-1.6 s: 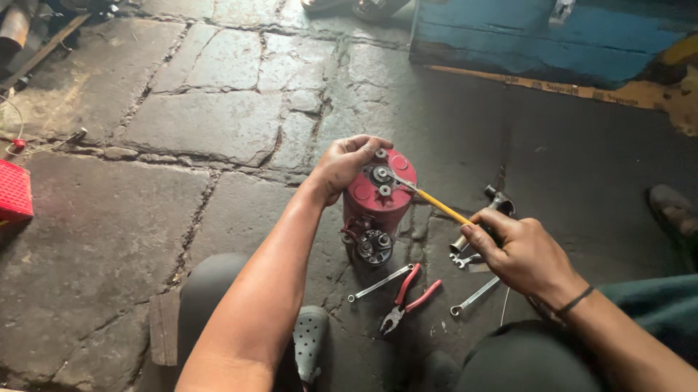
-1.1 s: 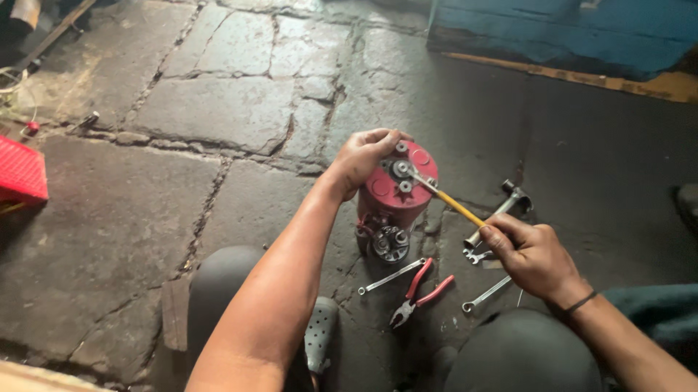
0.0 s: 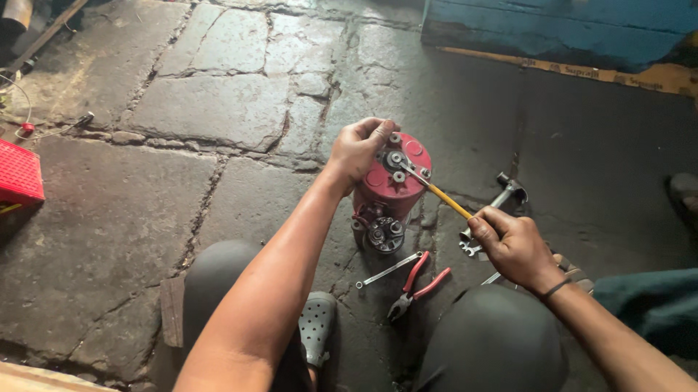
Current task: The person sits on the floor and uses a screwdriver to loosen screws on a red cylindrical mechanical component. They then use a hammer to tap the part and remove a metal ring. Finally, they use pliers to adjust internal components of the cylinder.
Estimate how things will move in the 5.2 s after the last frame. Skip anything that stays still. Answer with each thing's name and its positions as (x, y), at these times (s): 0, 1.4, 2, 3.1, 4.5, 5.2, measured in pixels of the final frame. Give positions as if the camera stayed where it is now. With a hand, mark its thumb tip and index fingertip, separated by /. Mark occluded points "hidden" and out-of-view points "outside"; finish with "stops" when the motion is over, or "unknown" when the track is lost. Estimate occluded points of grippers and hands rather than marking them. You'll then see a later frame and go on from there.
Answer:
yellow screwdriver with green handle: (456, 206) (452, 209) (454, 207) (455, 208) (483, 196) (462, 181)
left hand: (392, 123)/(397, 130) (389, 177)/(405, 153) (387, 175)/(405, 153) (386, 174)/(403, 153) (270, 255)/(270, 253) (260, 241)/(262, 237)
right hand: (471, 221)/(474, 231) (465, 229)/(473, 239) (470, 226)/(475, 231) (469, 226)/(474, 233) (496, 222)/(494, 230) (475, 212)/(475, 215)

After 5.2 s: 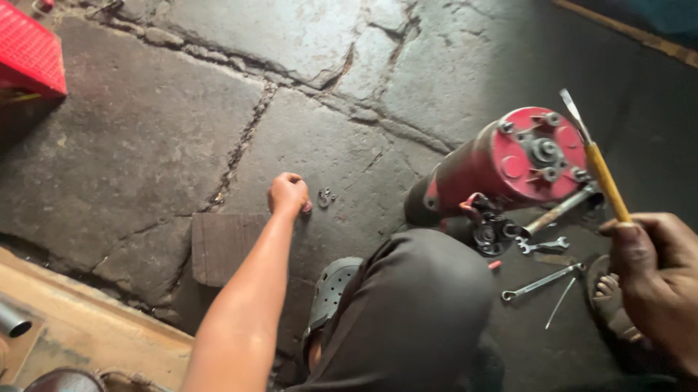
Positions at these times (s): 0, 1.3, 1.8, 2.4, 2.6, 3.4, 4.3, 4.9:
red cylindrical starter motor: (502, 174) (500, 174) (507, 184) (502, 194) (495, 196) (506, 198) (515, 200) (517, 202)
yellow screwdriver with green handle: (609, 183) (686, 130) (670, 133) (655, 132) (664, 131) (639, 133) (663, 123) (672, 127)
left hand: (300, 184)/(302, 179) (561, 182)/(522, 100) (571, 193)/(498, 120) (551, 218)/(526, 130) (494, 226)/(494, 144) (460, 199)/(481, 164) (532, 253)/(539, 134) (540, 210)/(552, 167)
right hand: (621, 230)/(607, 229) (660, 187)/(652, 170) (647, 189)/(640, 173) (636, 188)/(628, 173) (644, 184)/(637, 170) (627, 182)/(613, 169) (647, 179)/(633, 161) (656, 179)/(643, 161)

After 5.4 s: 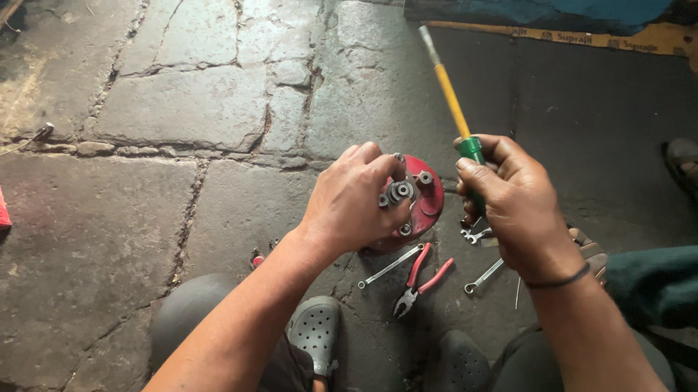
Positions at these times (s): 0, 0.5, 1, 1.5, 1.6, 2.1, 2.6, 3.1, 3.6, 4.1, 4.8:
red cylindrical starter motor: (406, 204) (404, 209) (403, 211) (401, 209) (402, 210) (402, 210) (404, 210) (395, 210) (387, 201) (382, 192) (411, 203)
yellow screwdriver with green handle: (459, 118) (533, 251) (514, 253) (520, 247) (521, 245) (514, 244) (521, 238) (490, 278) (501, 309) stops
metal claw hammer: (467, 221) (467, 221) (467, 221) (467, 221) (467, 221) (467, 221) (467, 221) (467, 221) (467, 221) (536, 169) (589, 249)
left hand: (403, 203)/(395, 175) (403, 214)/(392, 173) (405, 214)/(397, 173) (405, 214)/(395, 175) (406, 215)/(395, 176) (407, 217)/(395, 175) (404, 211)/(397, 173) (396, 205)/(393, 178) (414, 224)/(366, 146) (410, 215)/(366, 144) (421, 245)/(395, 123)
right hand: (462, 161)/(457, 149) (573, 289)/(558, 254) (559, 281)/(543, 258) (567, 279)/(551, 253) (566, 279)/(552, 254) (555, 280)/(541, 252) (567, 262)/(546, 240) (525, 285)/(523, 283) (459, 245)/(471, 246) (460, 209)/(462, 219) (523, 188)/(520, 181)

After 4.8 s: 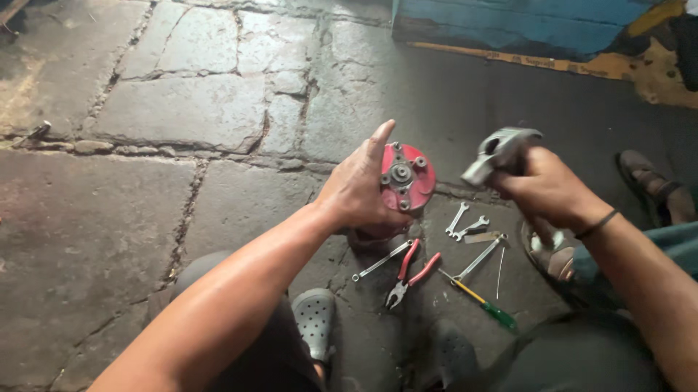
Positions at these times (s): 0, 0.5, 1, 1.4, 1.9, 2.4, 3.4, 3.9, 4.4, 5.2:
metal claw hammer: (521, 183) (480, 165) (489, 173) (481, 173) (486, 177) (486, 192) (490, 265) (493, 267) (494, 256) (515, 248)
left hand: (405, 223)/(383, 122) (410, 213)/(376, 118) (409, 215)/(380, 123) (407, 212)/(381, 123) (406, 206)/(384, 124) (408, 213)/(387, 128) (398, 216)/(377, 136) (370, 208)/(386, 139) (382, 229)/(376, 142) (387, 226)/(380, 144)
right hand: (487, 176)/(486, 171) (427, 159)/(427, 134) (422, 160)/(422, 128) (423, 162)/(419, 132) (422, 165)/(419, 144) (423, 174)/(422, 143) (448, 206)/(423, 212) (446, 206)/(419, 213) (457, 201)/(430, 214) (494, 207)/(462, 216)

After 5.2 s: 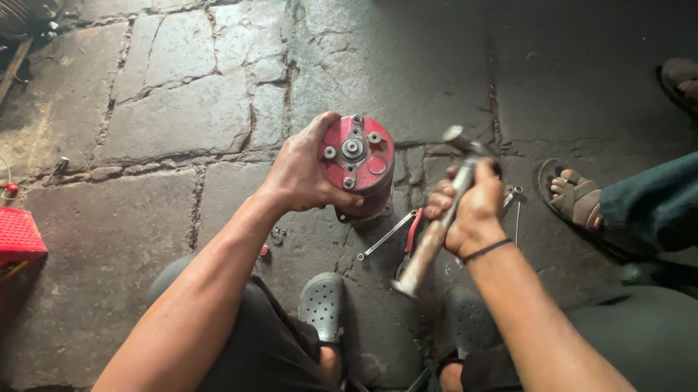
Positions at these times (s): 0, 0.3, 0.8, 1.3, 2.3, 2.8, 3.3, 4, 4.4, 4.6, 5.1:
red cylindrical starter motor: (359, 166) (360, 168) (360, 168) (362, 167) (375, 149) (378, 142) (380, 139) (382, 157) (381, 152) (385, 152) (374, 171)
metal claw hammer: (445, 212) (433, 220) (426, 228) (412, 237) (433, 163) (442, 164) (446, 141) (445, 166) (441, 156) (440, 147) (458, 167)
left hand: (359, 201)/(337, 115) (358, 202)/(338, 116) (358, 204)/(338, 105) (372, 182)/(347, 116) (374, 185)/(335, 143) (361, 209)/(351, 178) (391, 217)/(358, 187) (379, 178)/(364, 84) (383, 179)/(357, 91) (389, 179)/(347, 97) (377, 184)/(392, 97)
right hand: (486, 157)/(450, 174) (463, 159)/(430, 185) (446, 175)/(430, 196) (416, 190)/(420, 201) (405, 117)/(413, 131) (415, 105)/(420, 132) (408, 92)/(421, 112) (426, 118)/(428, 128) (423, 110)/(423, 116) (422, 105)/(421, 112) (434, 132)/(429, 133)

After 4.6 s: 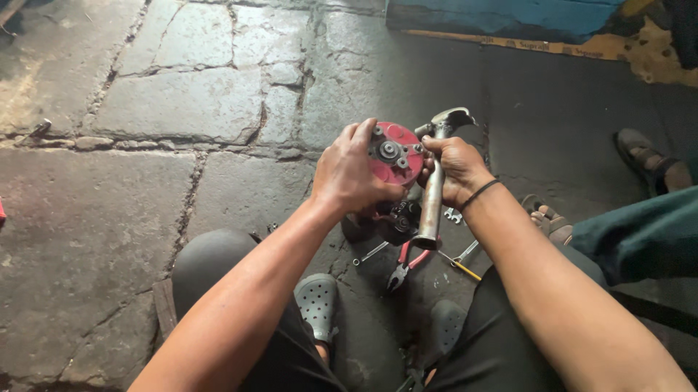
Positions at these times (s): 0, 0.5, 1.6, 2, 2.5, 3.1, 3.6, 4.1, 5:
red cylindrical starter motor: (390, 172) (386, 186) (368, 189) (374, 190) (352, 184) (353, 179) (351, 176) (352, 177) (367, 178)
metal claw hammer: (435, 176) (451, 196) (477, 206) (472, 204) (455, 208) (460, 196) (586, 162) (459, 287) (430, 291)
left hand: (399, 195)/(369, 117) (387, 199)/(411, 124) (344, 216)/(380, 127) (357, 211)/(391, 143) (353, 206)/(336, 130) (356, 199)/(341, 123) (352, 208)/(346, 121) (346, 209)/(347, 127) (361, 208)/(360, 132)
right hand: (425, 137)/(423, 143) (435, 162)/(429, 162) (457, 166)/(456, 171) (455, 162)/(452, 168) (441, 167)/(441, 174) (456, 157)/(455, 164) (694, 124)/(640, 122) (470, 270)/(476, 261) (429, 282)/(431, 275)

